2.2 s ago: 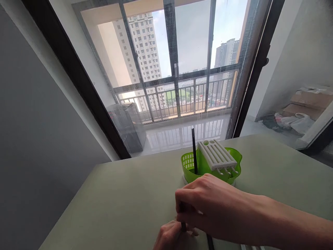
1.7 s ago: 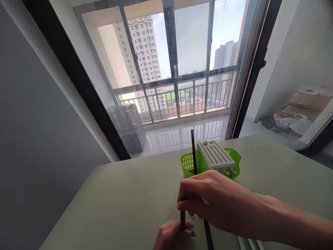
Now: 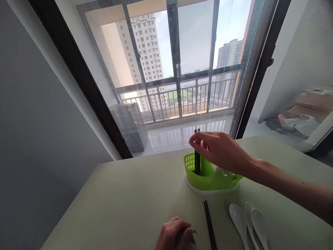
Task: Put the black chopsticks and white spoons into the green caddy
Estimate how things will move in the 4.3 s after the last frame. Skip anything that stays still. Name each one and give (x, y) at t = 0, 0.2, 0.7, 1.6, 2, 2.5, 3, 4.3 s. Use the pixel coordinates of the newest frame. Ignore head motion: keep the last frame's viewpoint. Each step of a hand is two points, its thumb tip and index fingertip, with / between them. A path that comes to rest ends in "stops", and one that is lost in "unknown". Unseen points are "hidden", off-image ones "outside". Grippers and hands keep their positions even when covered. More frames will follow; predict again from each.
pair of black chopsticks: (210, 225) (210, 225) (202, 226) (196, 222) (186, 212) (185, 212) (187, 218) (193, 153)
left hand: (191, 226)/(194, 242) (192, 227)/(195, 239) (191, 227)/(194, 241) (184, 217)/(187, 231) (191, 234)/(199, 238) (190, 228)/(194, 238) (195, 231)/(196, 236) (192, 227)/(195, 239)
right hand: (193, 144)/(191, 145) (197, 179)/(201, 189) (204, 229)/(204, 235) (194, 207)/(195, 213) (184, 194)/(193, 205) (184, 196)/(185, 202) (185, 204)/(187, 213) (191, 133)/(191, 133)

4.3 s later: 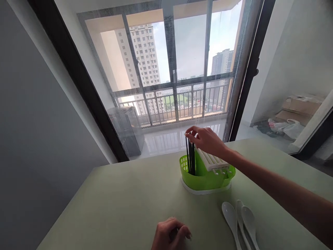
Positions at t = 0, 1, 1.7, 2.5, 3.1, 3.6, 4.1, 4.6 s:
white spoon: (250, 216) (250, 216) (259, 225) (221, 152) (202, 168) (202, 174) (196, 172) (196, 172)
left hand: (187, 225)/(191, 239) (184, 228)/(170, 240) (186, 226)/(172, 239) (186, 228)/(172, 241) stops
right hand: (186, 135)/(186, 136) (249, 204)/(250, 204) (244, 211)/(261, 222) (228, 157)/(225, 155) (210, 169)/(206, 170) (210, 175)/(206, 176) (234, 186)/(227, 182) (240, 203)/(238, 200)

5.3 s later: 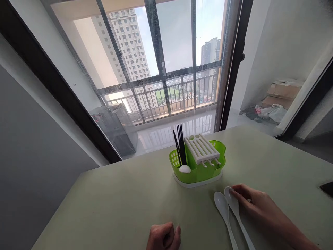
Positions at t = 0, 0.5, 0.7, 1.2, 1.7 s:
white spoon: (235, 208) hidden hidden (164, 165) (165, 169)
right hand: (230, 189)/(230, 196) (242, 159)/(233, 153) (223, 140)/(222, 133) (177, 155)/(172, 157) (178, 164)/(174, 167)

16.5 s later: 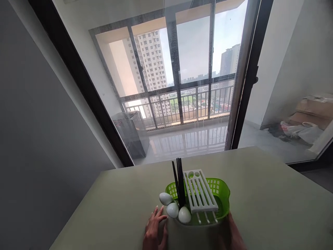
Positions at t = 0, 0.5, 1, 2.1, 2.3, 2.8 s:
left hand: (164, 226)/(168, 217) (164, 225)/(169, 218) (161, 222)/(163, 210) (174, 157)/(183, 158) (185, 167)/(195, 163) (187, 165)/(195, 169)

